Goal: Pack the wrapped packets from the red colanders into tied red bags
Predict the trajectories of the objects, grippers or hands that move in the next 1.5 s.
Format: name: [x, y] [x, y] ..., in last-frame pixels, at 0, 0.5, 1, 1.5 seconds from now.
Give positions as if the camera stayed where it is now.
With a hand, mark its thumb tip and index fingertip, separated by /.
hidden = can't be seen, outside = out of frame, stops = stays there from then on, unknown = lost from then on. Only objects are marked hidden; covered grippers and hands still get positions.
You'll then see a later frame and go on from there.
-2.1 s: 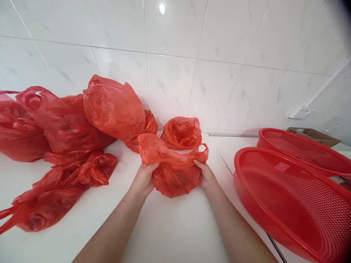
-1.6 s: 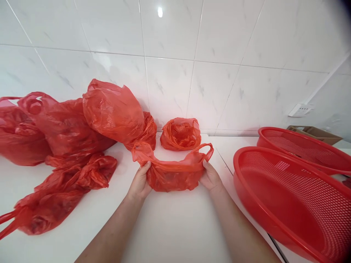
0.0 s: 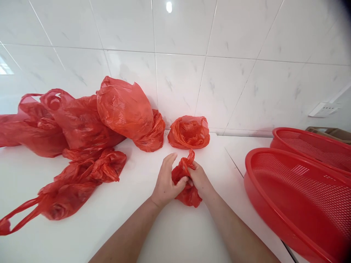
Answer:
left hand: [184, 177]/[179, 156] [177, 167]/[176, 173] [181, 171]/[177, 173] [180, 175]/[179, 177]
right hand: [182, 166]/[182, 167] [198, 159]/[185, 170] [186, 173]/[184, 167] [191, 166]/[186, 162]

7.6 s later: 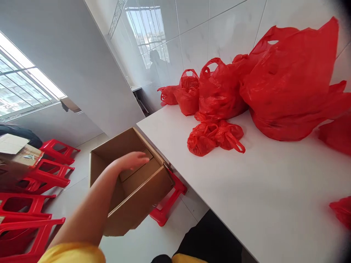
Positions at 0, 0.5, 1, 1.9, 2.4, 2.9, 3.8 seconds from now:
small red plastic bag: [343, 212] [343, 212] outside outside outside [226, 151] [210, 148]
tied red bag with long handle: [203, 140] [203, 140] [203, 140] [203, 140] [203, 140] [203, 140] [193, 140]
large open cardboard box: [127, 183] [128, 178] [162, 152] stops
left hand: [148, 161]/[147, 156] [151, 173]/[156, 163] [218, 167]/[221, 155] outside [325, 196]/outside [215, 151]/[229, 143] [217, 140]/[222, 132]

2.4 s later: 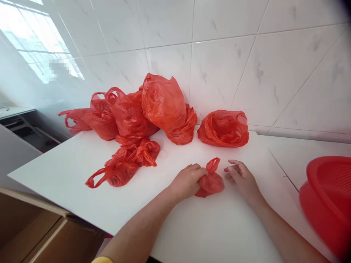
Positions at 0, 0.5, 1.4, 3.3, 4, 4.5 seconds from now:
small red plastic bag: [210, 182] [139, 174] [127, 176] outside hidden hidden
tied red bag with long handle: [119, 172] [119, 172] [109, 173] hidden hidden hidden
large open cardboard box: [41, 232] [41, 232] [41, 232] outside hidden hidden
left hand: [196, 181]/[208, 179] [128, 179]/[142, 164] [134, 164]/[139, 154] [17, 202]/outside [202, 160]/[204, 155] [206, 160]/[207, 155]
right hand: [229, 166]/[228, 162] [224, 170]/[223, 166] [224, 172]/[222, 166] unknown

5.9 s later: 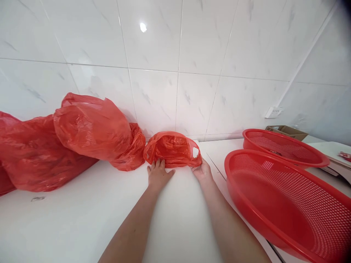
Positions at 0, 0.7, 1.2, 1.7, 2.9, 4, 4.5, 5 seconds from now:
thin red plastic bag: hidden hidden hidden hidden [141, 170] [166, 216] [160, 213] [153, 210]
red plastic colander: [283, 148] [283, 148] [283, 148] [283, 148] [283, 148] [283, 148] [249, 164] [256, 188]
left hand: [173, 169]/[164, 159] [171, 171]/[165, 160] [172, 171]/[167, 160] [168, 166]/[159, 162] [138, 171]/[138, 164] [161, 200]/[162, 190] [159, 205]/[156, 189] [148, 202]/[152, 195]
right hand: [197, 154]/[196, 158] [180, 161]/[175, 155] [182, 167]/[179, 167] [203, 157]/[203, 159] unknown

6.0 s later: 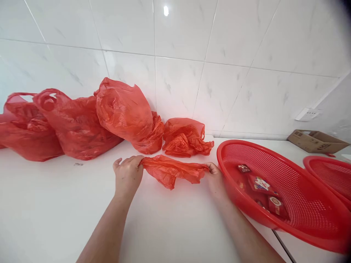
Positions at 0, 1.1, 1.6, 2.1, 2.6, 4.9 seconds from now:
thin red plastic bag: [173, 170] [160, 217] [165, 185] [174, 201] [181, 197] [188, 193]
red packet with cartoon print: [262, 186] [262, 186] [262, 186] [262, 186] [262, 186] [255, 158]
left hand: [139, 164]/[147, 160] [161, 196]/[168, 199] [149, 199]/[167, 180] unknown
right hand: [202, 169]/[202, 167] [182, 200]/[176, 207] [184, 195]/[182, 192] [195, 204]/[187, 184] [196, 177]/[195, 176] [262, 164]/[249, 154]

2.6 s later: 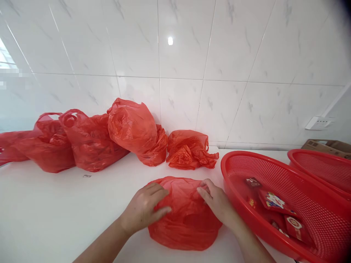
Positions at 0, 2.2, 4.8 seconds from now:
thin red plastic bag: [184, 213] [191, 209] [186, 211]
red packet with cartoon print: [275, 202] [261, 170] [181, 206]
left hand: [170, 211]/[172, 200] [161, 192]/[162, 175] [162, 192]/[164, 178]
right hand: [200, 191]/[199, 190] [269, 177]/[254, 166] unknown

